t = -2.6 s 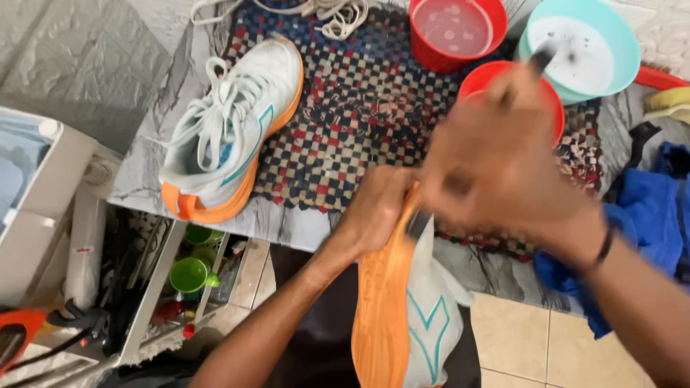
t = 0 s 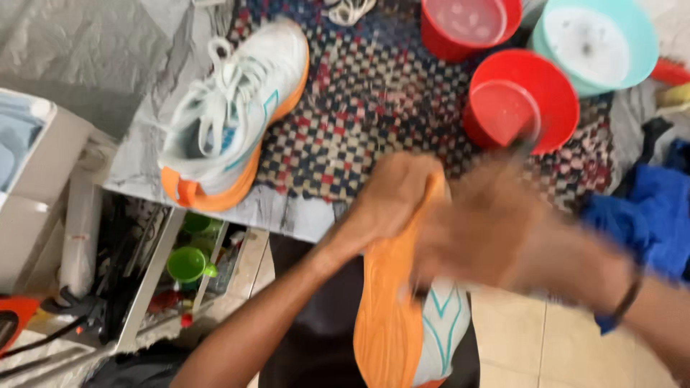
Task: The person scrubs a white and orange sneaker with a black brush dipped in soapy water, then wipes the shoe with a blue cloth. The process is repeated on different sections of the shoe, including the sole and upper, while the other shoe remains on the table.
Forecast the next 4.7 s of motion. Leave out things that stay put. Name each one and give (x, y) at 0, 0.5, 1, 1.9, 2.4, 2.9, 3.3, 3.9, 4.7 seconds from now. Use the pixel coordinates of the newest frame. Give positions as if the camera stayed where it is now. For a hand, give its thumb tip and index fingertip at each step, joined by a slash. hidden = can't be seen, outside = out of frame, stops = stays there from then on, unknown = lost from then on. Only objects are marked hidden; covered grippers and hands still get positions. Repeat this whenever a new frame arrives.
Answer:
black brush: (469, 216) (482, 200) (477, 192) (477, 166) (493, 119) (481, 122) (491, 176) (519, 155) (482, 166)
left hand: (433, 174)/(428, 205) (431, 179)/(431, 201) (430, 174)/(422, 205) (426, 177)/(417, 200) (425, 185)/(416, 195) (424, 175)/(411, 198) (429, 171)/(422, 200) (428, 172)/(411, 197) (435, 179)/(407, 203)
right hand: (421, 261)/(447, 270) (442, 230)/(459, 247) (461, 236)/(453, 237) (426, 204)/(474, 166) (454, 131)/(479, 158) (456, 119)/(483, 151) (440, 201)/(469, 235) (435, 200)/(472, 231) (451, 173)/(465, 194)

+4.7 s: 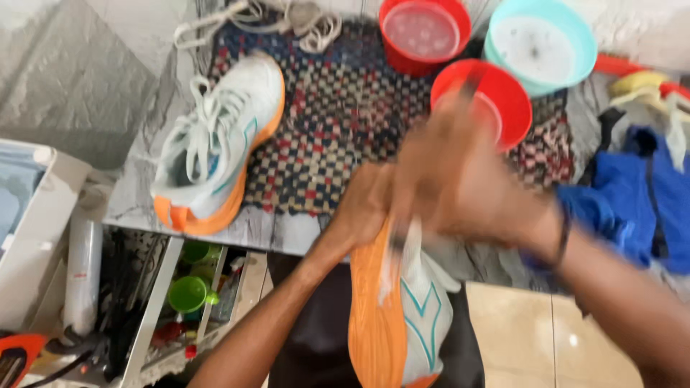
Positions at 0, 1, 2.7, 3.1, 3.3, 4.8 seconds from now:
black brush: (433, 164) (436, 147) (611, 125) stops
blue cloth: (591, 221) (591, 221) (584, 252) (620, 282) (418, 257) (443, 244)
left hand: (412, 184)/(389, 208) (403, 185)/(391, 208) (397, 174)/(411, 208) (401, 173)/(406, 212) (408, 186)/(407, 214) (392, 172)/(391, 206)
right hand: (414, 173)/(429, 191) (414, 164)/(437, 191) (589, 256)/(605, 229) (659, 291)/(678, 283) (463, 287)/(422, 262) (410, 305)/(409, 301)

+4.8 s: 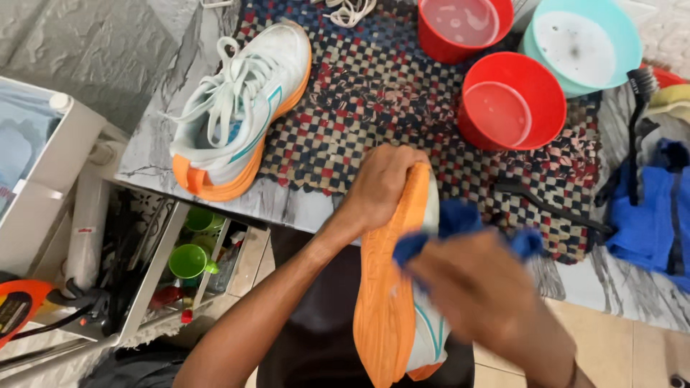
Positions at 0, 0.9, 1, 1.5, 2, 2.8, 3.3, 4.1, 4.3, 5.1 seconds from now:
white and orange sneaker without laces: (397, 278) (416, 284) (405, 294) (410, 314) (417, 247) (350, 237) (355, 229) (390, 206) stops
black brush: (635, 131) (635, 131) (635, 131) (635, 131) (635, 131) (635, 131) (635, 131) (655, 37) (656, 19) outside
blue cloth: (458, 237) (545, 294) (466, 255) (430, 254) (624, 235) stops
left hand: (414, 159)/(409, 193) (421, 176)/(468, 151) (427, 182)/(467, 137) (423, 206)/(454, 147) (243, 171)/(297, 147) (337, 219)/(313, 170) (357, 197)/(333, 199) (380, 172)/(362, 199) (377, 173)/(366, 196) (375, 176)/(368, 194)
right hand: (418, 295)/(417, 291) (578, 344)/(572, 277) (482, 296)/(472, 249) (459, 288)/(432, 244) (680, 324)/outside (397, 218)/(407, 162) (646, 190)/(667, 173) (669, 51)/(647, 51) (677, 37)/(648, 40) outside

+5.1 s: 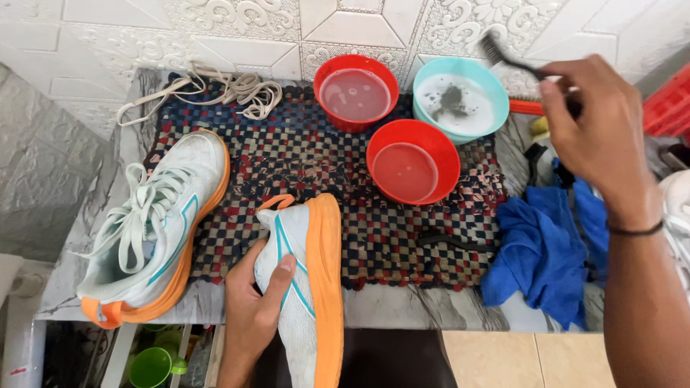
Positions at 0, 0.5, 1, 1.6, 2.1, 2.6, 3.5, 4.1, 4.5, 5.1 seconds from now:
white and orange sneaker without laces: (309, 289) (308, 297) (310, 301) (308, 299) (306, 305) (308, 303) (305, 319) (307, 318) (309, 309) (297, 309)
black brush: (536, 73) (536, 112) (407, 74) (417, 31) (430, 73) (446, 163) (457, 152) (429, 182) (437, 180) (485, 128)
left hand: (291, 263)/(291, 279) (290, 263)/(281, 288) (291, 265)/(285, 287) (291, 266)/(284, 288) (289, 266)/(282, 288) (289, 263)/(281, 285) (304, 263)/(285, 292) (303, 266)/(281, 295) (303, 265)/(285, 293) (298, 265)/(272, 291)
right hand: (548, 89)/(546, 79) (551, 129)/(548, 127) (419, 80)/(419, 77) (427, 42)/(423, 18) (443, 90)/(439, 81) (455, 169)/(451, 158) (481, 156)/(471, 147) (441, 193)/(446, 182) (446, 193)/(451, 179) (515, 148)/(502, 135)

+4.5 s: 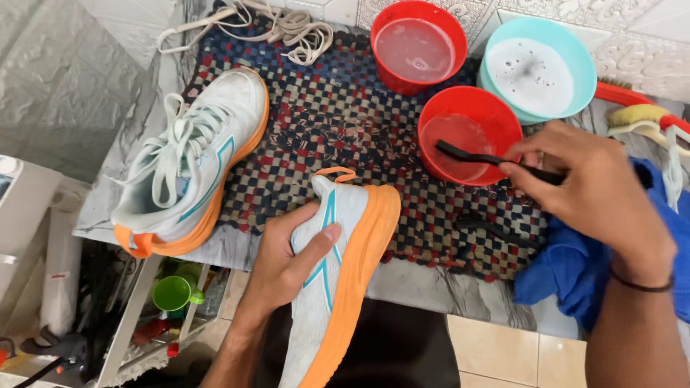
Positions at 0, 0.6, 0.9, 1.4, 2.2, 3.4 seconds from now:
white and orange sneaker without laces: (337, 277) (327, 275) (329, 286) (331, 297) (342, 294) (341, 293)
black brush: (501, 162) (571, 109) (537, 142) (405, 189) (422, 166) (404, 229)
left hand: (338, 232)/(315, 256) (333, 231)/(302, 252) (338, 233)/(305, 260) (347, 237)/(331, 262) (347, 239)/(335, 260) (349, 240)/(338, 258)
right hand: (504, 177)/(513, 163) (595, 138)/(581, 121) (563, 136)/(545, 142) (384, 184)/(391, 211) (388, 199)/(403, 212) (361, 239)/(381, 231)

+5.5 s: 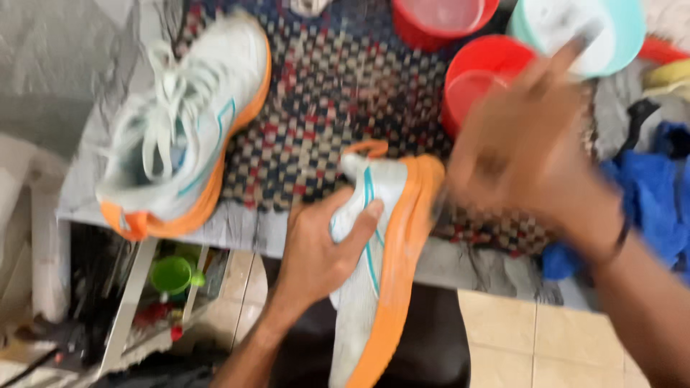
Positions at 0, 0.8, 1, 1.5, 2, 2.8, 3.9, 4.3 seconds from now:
white and orange sneaker without laces: (383, 264) (378, 265) (378, 264) (378, 266) (376, 265) (383, 267) (392, 286) (375, 281)
black brush: (505, 135) (486, 150) (493, 132) (451, 124) (469, 165) (476, 225) (528, 214) (498, 219)
left hand: (378, 208)/(351, 238) (375, 210)/(353, 237) (377, 212)/(351, 239) (375, 213)/(352, 241) (377, 208)/(350, 237) (376, 211)/(354, 235) (382, 246)/(351, 270) (365, 228)/(341, 258)
right hand: (467, 145)/(481, 168) (474, 132)/(475, 159) (462, 139)/(466, 167) (418, 122)/(437, 150) (446, 170)/(449, 165) (447, 224)/(459, 253) (514, 197)/(541, 221) (451, 214)/(477, 252)

